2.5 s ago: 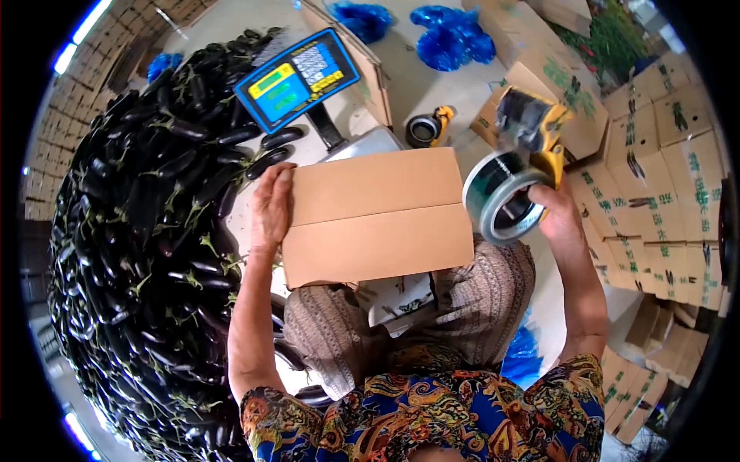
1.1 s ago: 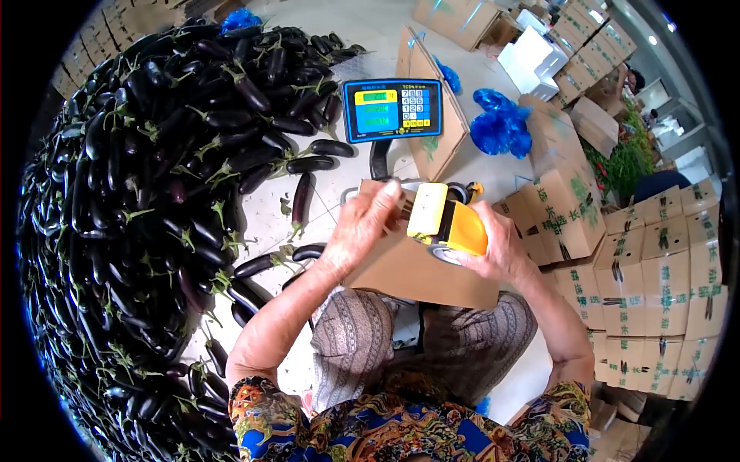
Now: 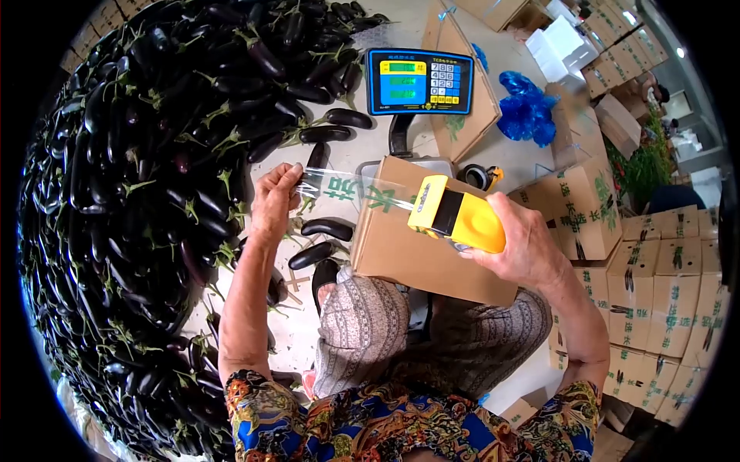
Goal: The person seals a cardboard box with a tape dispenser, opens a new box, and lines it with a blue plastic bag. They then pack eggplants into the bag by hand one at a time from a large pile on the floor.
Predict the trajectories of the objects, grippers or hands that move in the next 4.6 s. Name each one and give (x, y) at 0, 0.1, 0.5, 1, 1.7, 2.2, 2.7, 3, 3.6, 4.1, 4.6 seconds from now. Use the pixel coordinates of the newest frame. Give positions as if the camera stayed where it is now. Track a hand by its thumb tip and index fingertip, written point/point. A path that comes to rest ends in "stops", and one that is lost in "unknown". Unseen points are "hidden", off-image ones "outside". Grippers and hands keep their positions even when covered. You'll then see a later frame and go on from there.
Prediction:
brown cardboard box: (430, 237) (430, 237) (430, 237) (436, 238) (435, 243) (437, 243) (447, 239) (456, 241) (465, 239) (477, 241) (483, 242)
yellow tape dispenser: (456, 217) (453, 218) (435, 217) (437, 214) (448, 214) (455, 216) (461, 224) (525, 248) (546, 265) (524, 277) (509, 267)
left hand: (297, 165)/(300, 182) (299, 172)/(301, 187) (318, 190)/(319, 207) (362, 209)/(357, 212) (362, 196)/(366, 195) (358, 177)/(383, 186) (397, 179)/(389, 146) (406, 172)/(393, 142) (408, 169)/(393, 140) (414, 168)/(398, 143) (417, 169)/(403, 143)
right hand: (468, 254)/(489, 207) (468, 252)/(487, 205) (457, 251)/(474, 206) (454, 250)/(473, 208) (455, 247)/(475, 209) (458, 247)/(475, 207) (460, 245)/(472, 193) (521, 274)/(534, 240) (539, 285)/(554, 259) (513, 293)/(525, 272) (505, 278)/(514, 266)

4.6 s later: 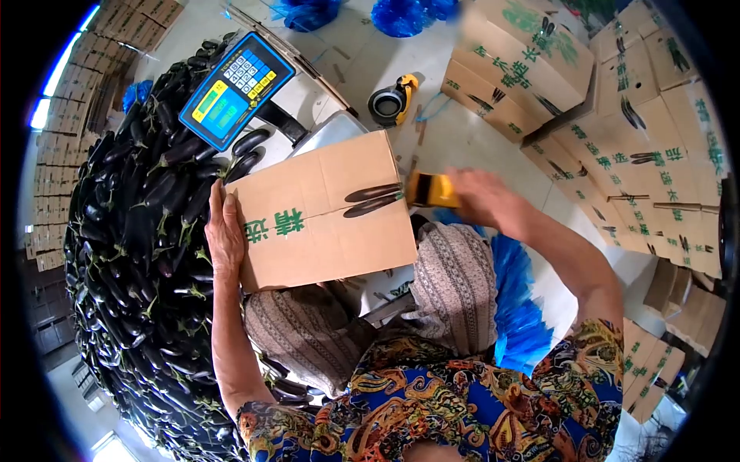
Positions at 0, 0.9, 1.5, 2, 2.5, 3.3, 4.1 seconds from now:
brown cardboard box: (321, 213) (318, 207) (318, 219) (319, 214) (323, 216) (299, 247) (365, 204)
yellow tape dispenser: (435, 191) (444, 179) (472, 191) (478, 185) stops
left hand: (229, 196)/(218, 178) (227, 192)/(217, 175) (228, 191)/(220, 177) (223, 193)/(221, 179) (215, 204)/(240, 196) (205, 230)/(221, 216) (293, 211)/(291, 203)
right hand: (450, 200)/(452, 180) (414, 199)/(417, 193) (464, 180)/(476, 178) (384, 144)/(374, 128) (381, 156)/(365, 157) (295, 209)/(279, 165) (368, 159)/(384, 156)

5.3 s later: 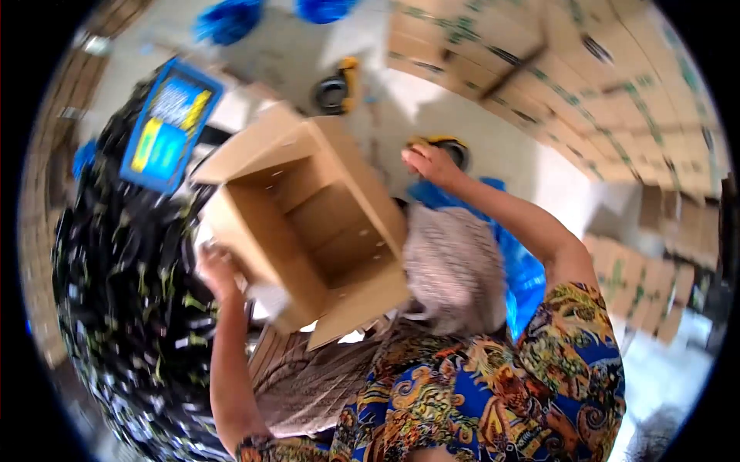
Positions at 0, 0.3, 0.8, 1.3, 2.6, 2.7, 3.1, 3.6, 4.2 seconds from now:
brown cardboard box: (306, 229) (296, 222) (300, 215) (293, 238) stops
blue plastic bag: hidden (492, 228) (497, 237) (532, 217) hidden (43, 305) (136, 160) (217, 243) (352, 311)
left hand: (213, 249)/(211, 241) (271, 254)/(259, 233) (344, 260)/(346, 248) (533, 278)/(538, 208) unknown
right hand: (407, 154)/(410, 162) (521, 197)/(521, 201) (510, 232)/(515, 228) (537, 238)/(536, 226) (278, 193)/(253, 162) (266, 215)/(266, 201) (282, 298)/(267, 272) (239, 165)/(225, 194) (312, 175)/(310, 178)

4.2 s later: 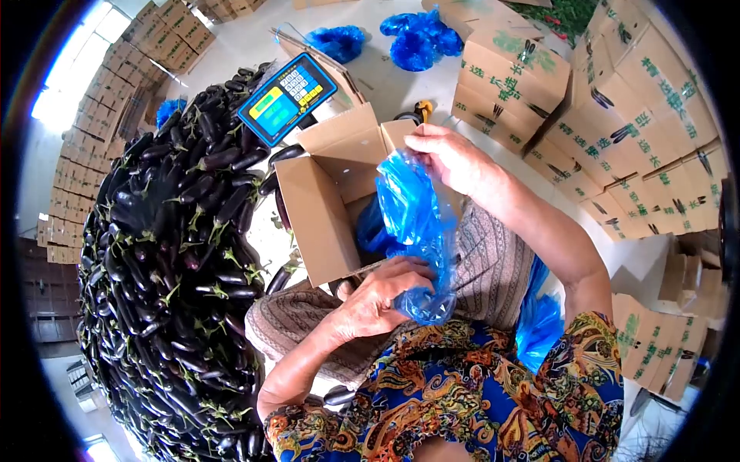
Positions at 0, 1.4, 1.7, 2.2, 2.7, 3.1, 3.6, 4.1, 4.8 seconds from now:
blue plastic bag: (410, 225) (406, 208) (370, 217) (372, 264) (367, 272) (357, 233) (372, 220) (355, 195) (379, 209)
left hand: (415, 313)/(430, 288) (370, 224)/(373, 209) (316, 235)/(319, 213) (282, 248)/(296, 239) (309, 255)/(321, 240) (251, 237)/(298, 216) (249, 210)/(255, 210) (247, 159)/(254, 159) (299, 227)/(305, 225)
right hand: (408, 136)/(405, 140) (454, 185)/(452, 144) (431, 168)/(422, 157) (487, 273)/(480, 263) (370, 256)/(364, 206) (395, 170)/(383, 170) (427, 126)/(427, 127) (395, 91)/(400, 97) (460, 157)/(458, 166)

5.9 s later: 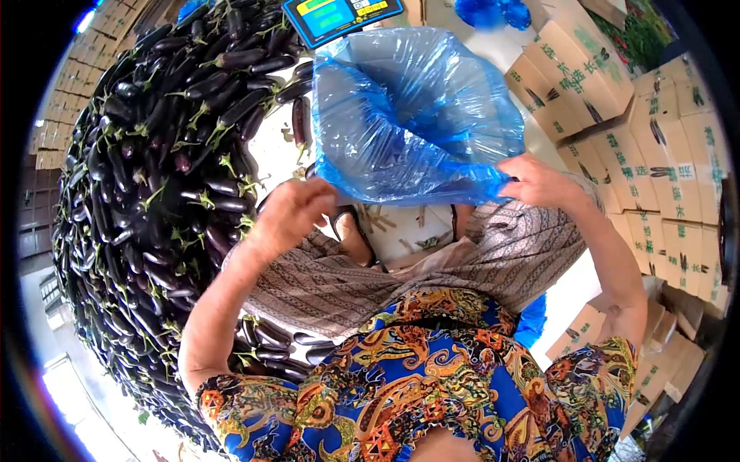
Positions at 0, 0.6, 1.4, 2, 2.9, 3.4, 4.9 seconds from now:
brown cardboard box: (410, 121) (410, 121) (410, 121) (392, 129) (418, 152) (415, 144) (450, 138)
blue plastic bag: (414, 121) (411, 129) (414, 130) (397, 137) (417, 155) (415, 149) (454, 125)
left hand: (328, 197)/(333, 192) (330, 176)/(331, 181) (339, 235)/(323, 193) (331, 146)/(328, 142) (352, 182)/(344, 184) (351, 181)/(360, 175) (305, 233)/(273, 238)
right hand: (497, 197)/(496, 184) (503, 222)/(506, 209) (480, 144)/(494, 120) (450, 143)/(460, 122) (468, 165)/(475, 143) (456, 135)/(475, 126) (436, 145)/(426, 133)

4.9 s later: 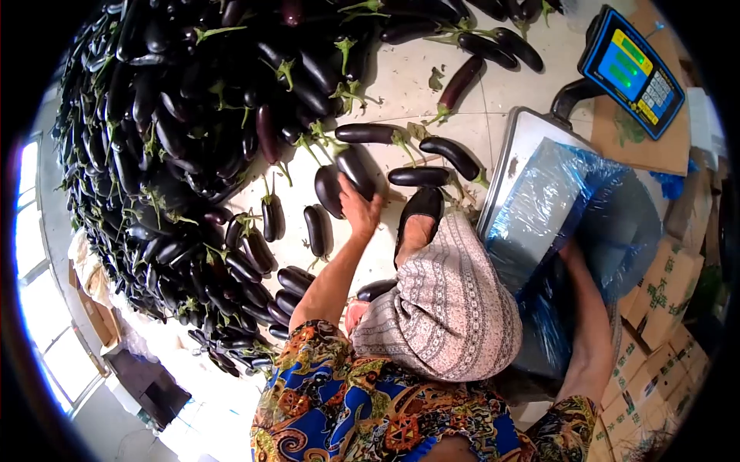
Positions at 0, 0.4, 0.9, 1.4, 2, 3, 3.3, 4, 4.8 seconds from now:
large dark eggplant: (356, 172) (382, 181) (383, 188) stops
small dark eggplant: (316, 230) (316, 230) (312, 219) (337, 226) stops
reddish-purple eggplant: (267, 133) (267, 133) (267, 133) (266, 127) (291, 192) hidden hidden hidden (269, 183)
long purple eggplant: (291, 12) (291, 12) (291, 12) (291, 12) (291, 12) (291, 12) (291, 12) (297, 5) (328, 88)
left hand: (379, 195)/(340, 174) (386, 203)/(364, 182) (328, 222)/(306, 205) (286, 150)/(260, 144) (304, 194)/(279, 187) (282, 95)/(251, 82) (279, 96)/(253, 90) outside/(301, 8) (330, 126)/(345, 111)

